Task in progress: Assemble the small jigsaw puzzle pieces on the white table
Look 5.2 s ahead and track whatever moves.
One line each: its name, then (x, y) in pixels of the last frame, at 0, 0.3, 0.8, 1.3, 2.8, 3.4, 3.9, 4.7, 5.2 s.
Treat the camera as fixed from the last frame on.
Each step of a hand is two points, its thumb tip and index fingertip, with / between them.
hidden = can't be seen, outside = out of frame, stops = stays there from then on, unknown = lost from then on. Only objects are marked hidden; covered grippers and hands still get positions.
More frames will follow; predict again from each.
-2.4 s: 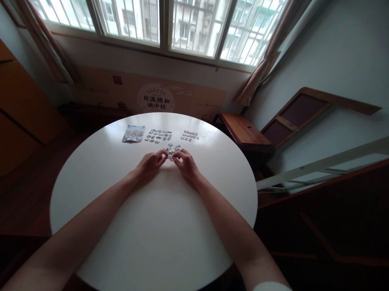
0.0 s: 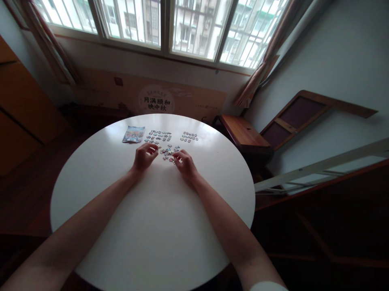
left hand: (158, 150)/(157, 149) (151, 144)/(153, 144) (156, 151)/(156, 153) (156, 156)/(158, 153) (169, 153)/(166, 146) (165, 151)/(165, 148) (166, 155)/(167, 153) (173, 159)/(175, 154) (172, 158)/(174, 156)
right hand: (175, 158)/(171, 158) (175, 158)/(171, 158) (175, 158)/(172, 158) (175, 158)/(172, 158) (179, 155)/(176, 154) (178, 153)/(177, 155) (184, 153)/(178, 160) stops

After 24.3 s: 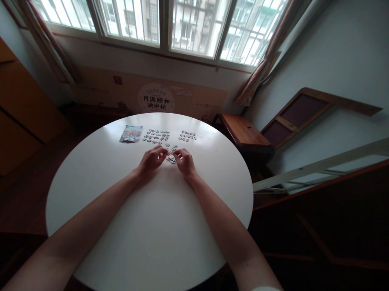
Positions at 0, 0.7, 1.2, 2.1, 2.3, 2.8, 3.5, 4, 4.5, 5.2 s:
small jigsaw piece: (173, 154) (174, 153) (173, 153) (173, 153) (174, 153) (174, 153) (175, 153) (187, 152) (188, 150) hidden
right hand: (174, 155)/(173, 155) (174, 155)/(173, 155) (174, 154)/(173, 155) (174, 155)/(173, 155) (174, 155)/(173, 155) (174, 155)/(173, 155) (177, 154)/(176, 155) (188, 153)/(188, 155) (187, 153)/(185, 152) (187, 148)/(191, 142)

